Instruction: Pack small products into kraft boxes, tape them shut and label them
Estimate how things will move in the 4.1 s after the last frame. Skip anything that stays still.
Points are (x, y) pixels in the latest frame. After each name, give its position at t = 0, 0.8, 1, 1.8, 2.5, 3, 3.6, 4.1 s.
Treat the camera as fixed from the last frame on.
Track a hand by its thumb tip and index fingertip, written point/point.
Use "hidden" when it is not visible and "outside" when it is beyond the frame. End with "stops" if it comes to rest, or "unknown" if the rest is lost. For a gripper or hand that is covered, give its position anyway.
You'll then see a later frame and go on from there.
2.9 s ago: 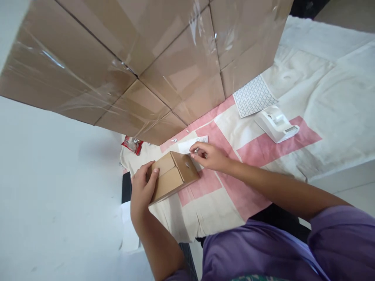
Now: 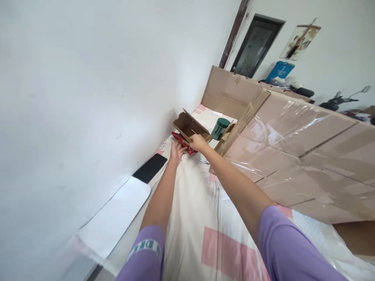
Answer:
long kraft cardboard box: (191, 129) (230, 217) (263, 252) outside outside (291, 276) (280, 264) (260, 246)
red snack packet: (183, 144) outside outside outside (279, 227) stops
left hand: (176, 139)/(179, 139) (208, 237)/(197, 228) (228, 267)/(225, 260) unknown
right hand: (190, 145)/(189, 145) outside outside outside outside outside/(355, 274) outside/(329, 265) outside/(330, 272)

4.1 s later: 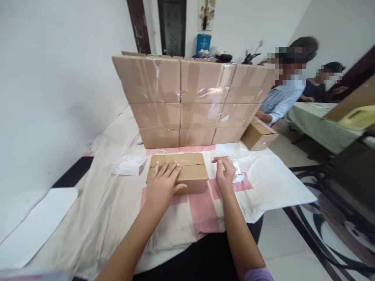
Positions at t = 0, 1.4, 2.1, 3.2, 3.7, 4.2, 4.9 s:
long kraft cardboard box: (178, 173) (164, 160) stops
white tape dispenser: (237, 173) (236, 170) (234, 169) stops
left hand: (185, 183)/(183, 168) (239, 182)/(238, 156) (238, 181)/(237, 156) (238, 177)/(232, 154) (239, 177)/(232, 154) (238, 178)/(232, 155) (241, 174)/(231, 156)
right hand: (220, 161)/(214, 161) (242, 161)/(241, 173) (240, 167)/(239, 172) (237, 165)/(236, 170) (237, 165)/(237, 171) (239, 164)/(238, 169) (241, 164)/(238, 167)

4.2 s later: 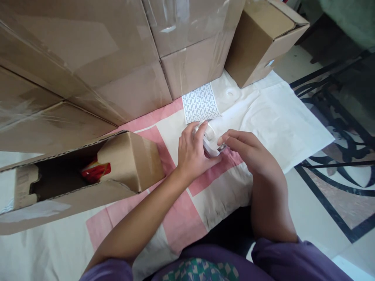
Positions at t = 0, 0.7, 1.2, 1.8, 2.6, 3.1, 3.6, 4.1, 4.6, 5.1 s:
white tape dispenser: (211, 140) (211, 141) (211, 140) (211, 142) (209, 143) (210, 142) (206, 145) stops
left hand: (223, 153)/(207, 121) (228, 150)/(206, 121) (225, 146)/(204, 122) (215, 140)/(204, 126) (215, 141)/(205, 126) (215, 141)/(205, 128) (213, 141)/(200, 137) (210, 143)/(199, 134) stops
right hand: (222, 138)/(221, 148) (226, 136)/(220, 143) (228, 135)/(220, 141) (228, 138)/(231, 153) (222, 140)/(230, 157) (222, 141)/(230, 158) (224, 135)/(236, 149) (223, 140)/(233, 153) (219, 146)/(239, 157) (219, 149)/(239, 156)

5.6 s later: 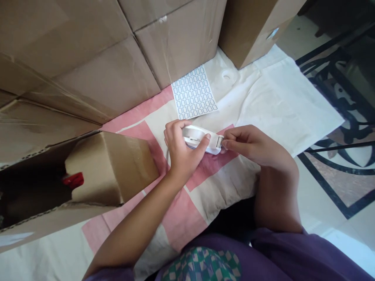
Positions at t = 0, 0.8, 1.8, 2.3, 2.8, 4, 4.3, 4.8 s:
long kraft cardboard box: (64, 189) (64, 189) (64, 189) (64, 189) (64, 189) (88, 209) (92, 204) (96, 197)
piece of clear tape: (222, 141) (223, 142) (220, 161) (129, 276) outside outside (23, 255) (36, 234)
left hand: (206, 135)/(192, 125) (205, 136)/(192, 125) (216, 169)/(204, 153) (127, 273)/outside outside outside/(15, 276) (35, 267)/(36, 246) (40, 249)/(49, 207)
right hand: (218, 143)/(240, 150) (220, 146)/(226, 154) (228, 172)/(227, 164) outside outside (82, 211)/(53, 213) (90, 210)/(59, 212) (98, 204)/(63, 215)

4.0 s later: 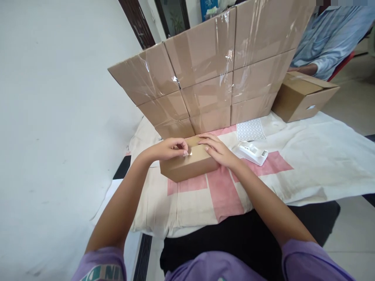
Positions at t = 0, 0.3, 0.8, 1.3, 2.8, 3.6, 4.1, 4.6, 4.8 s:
left hand: (189, 152)/(187, 154) (190, 155)/(187, 153) (189, 153)/(191, 146) (184, 144)/(187, 149) (187, 144)/(187, 149) (187, 142)/(186, 149) (192, 152)/(188, 148) (189, 147)/(185, 145) (190, 162)/(191, 149)

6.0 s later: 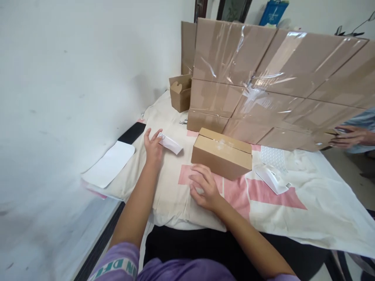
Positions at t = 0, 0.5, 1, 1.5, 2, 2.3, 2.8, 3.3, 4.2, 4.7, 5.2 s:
folded white paper with labels: (171, 143) (168, 156) (170, 146) (177, 145) (173, 140) (177, 141) (181, 144) (181, 141) (184, 140) (178, 140) (177, 142)
left hand: (162, 135)/(150, 128) (164, 139)/(164, 132) (156, 140)/(162, 138) (174, 139)/(177, 145) (170, 136)/(171, 138) (161, 136)/(164, 136) (171, 142)/(168, 136) (174, 150)/(178, 143) (182, 150)/(182, 142) (174, 142)/(162, 129) (171, 143)/(160, 132)
right hand: (193, 188)/(188, 180) (181, 151)/(178, 155) (180, 153)/(179, 147) (180, 150)/(178, 148) (174, 152)/(174, 151) (183, 149)/(181, 150) (182, 146)/(181, 146) (182, 147)/(180, 148) (186, 146)/(185, 147) (187, 150)/(180, 146) (185, 151)/(178, 147)

